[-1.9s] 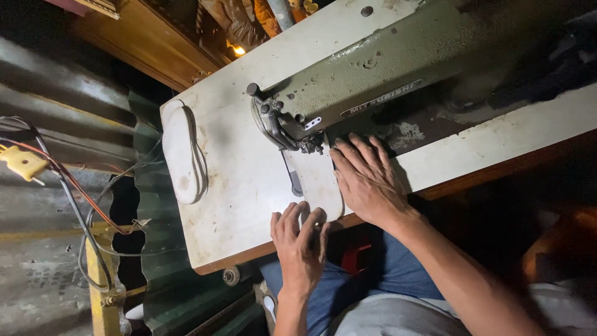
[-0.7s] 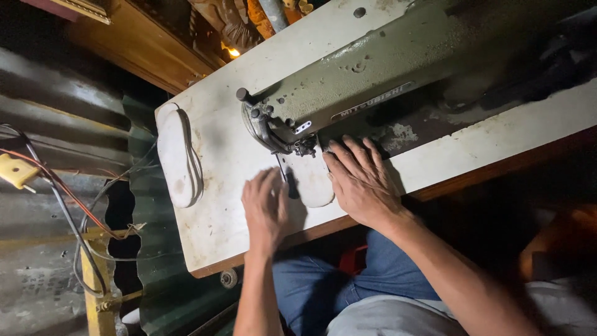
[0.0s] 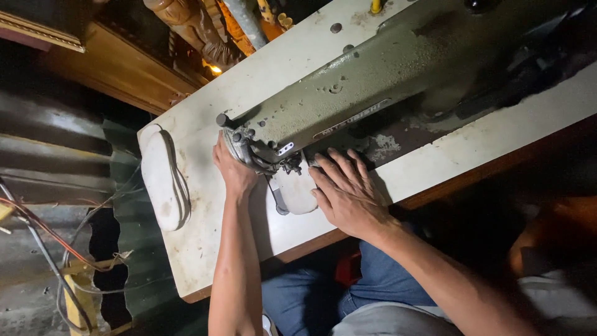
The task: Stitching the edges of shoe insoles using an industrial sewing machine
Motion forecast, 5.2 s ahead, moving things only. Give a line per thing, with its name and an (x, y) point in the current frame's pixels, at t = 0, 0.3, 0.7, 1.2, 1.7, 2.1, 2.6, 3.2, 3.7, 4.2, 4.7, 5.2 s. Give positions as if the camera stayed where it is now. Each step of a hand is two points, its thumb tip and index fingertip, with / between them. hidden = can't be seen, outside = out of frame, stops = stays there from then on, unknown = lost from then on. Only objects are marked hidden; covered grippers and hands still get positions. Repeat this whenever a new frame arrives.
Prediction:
white shoe insole: (293, 182) (293, 182) (287, 180) (289, 179) (288, 179) (286, 178) (229, 128) (226, 132) (223, 134) (219, 135) stops
left hand: (259, 148)/(230, 132) (261, 145)/(253, 138) (259, 142)/(254, 138) (251, 146)/(246, 140) (260, 150)/(253, 145) (255, 146)/(249, 144) (253, 144)/(246, 144) (244, 143)/(237, 140) (239, 145)/(231, 142) (233, 145)/(225, 143) (230, 145)/(222, 142) (228, 146)/(221, 144)
right hand: (313, 191)/(309, 170) (309, 196)/(308, 171) (302, 203)/(306, 172) stops

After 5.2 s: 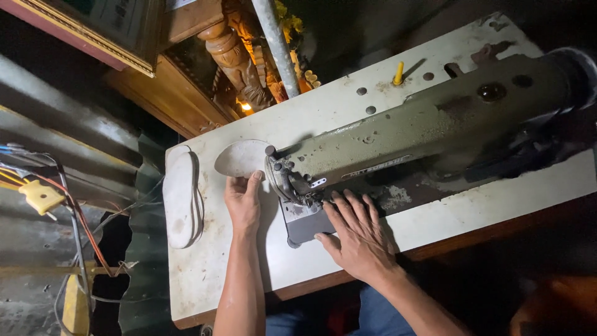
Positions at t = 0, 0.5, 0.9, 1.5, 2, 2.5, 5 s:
white shoe insole: (248, 161) (248, 162) (252, 159) (250, 159) (221, 174) (183, 194) hidden
left hand: (257, 173)/(250, 170) (260, 172)/(253, 172) (261, 172)/(253, 171) (259, 171)/(251, 168) (206, 177)/(199, 175) (196, 203)/(158, 191) unknown
right hand: (319, 236)/(325, 201) (319, 235)/(327, 205) (319, 234)/(327, 204) (318, 234)/(327, 203) (319, 236)/(327, 204) (319, 237)/(327, 206) outside

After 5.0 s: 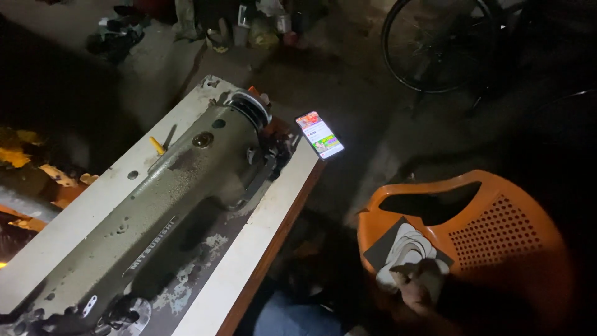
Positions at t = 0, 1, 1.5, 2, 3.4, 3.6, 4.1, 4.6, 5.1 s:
white shoe insole: (403, 261) (362, 261) (337, 261) outside outside outside outside outside outside

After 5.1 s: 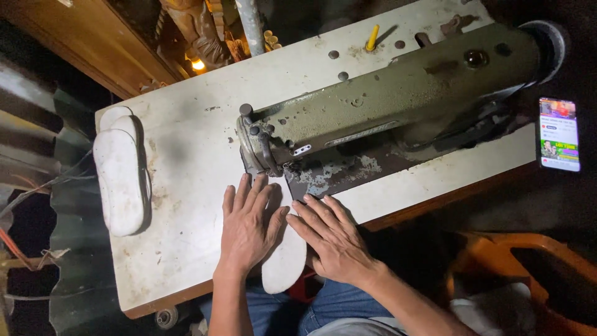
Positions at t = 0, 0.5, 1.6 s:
right hand: (312, 248)/(288, 215) (408, 184)/(400, 158) (537, 5)/(523, 8)

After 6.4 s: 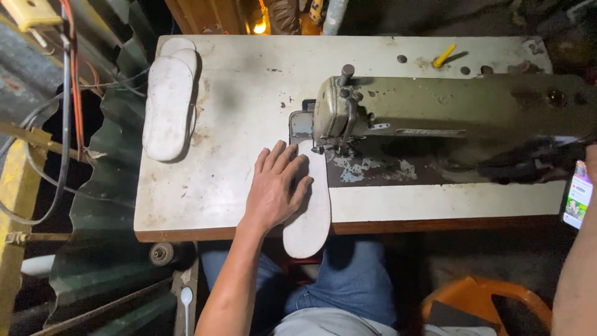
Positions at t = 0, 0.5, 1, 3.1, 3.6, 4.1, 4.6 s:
white shoe insole: (310, 200) (311, 199) (310, 198) (311, 196) (311, 194) (315, 189) (312, 179)
left hand: (310, 178)/(305, 157) (310, 176)/(306, 156) (308, 176)/(303, 153) (321, 188)/(309, 155) (322, 187)/(309, 154) (319, 183)/(309, 151) (322, 182)/(310, 154)

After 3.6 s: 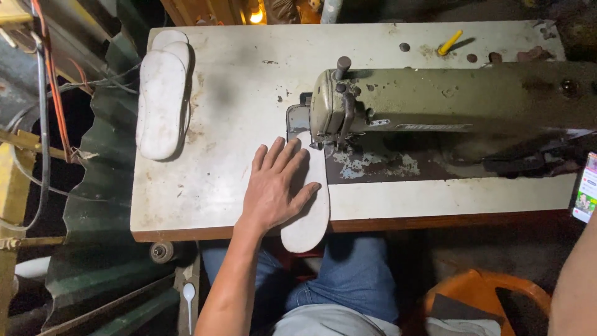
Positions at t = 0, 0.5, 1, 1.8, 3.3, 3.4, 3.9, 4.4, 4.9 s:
white shoe insole: (308, 191) (311, 186) (308, 176) (311, 164) (319, 159) (318, 158) (318, 158) (314, 157) (313, 156)
left hand: (319, 185)/(306, 150) (315, 181)/(304, 147) (319, 179)/(306, 150) (319, 181)/(308, 152) (314, 200)/(315, 178) (315, 198)/(314, 176) (320, 190)/(312, 168) (311, 185)/(312, 172) (309, 178)/(311, 168)

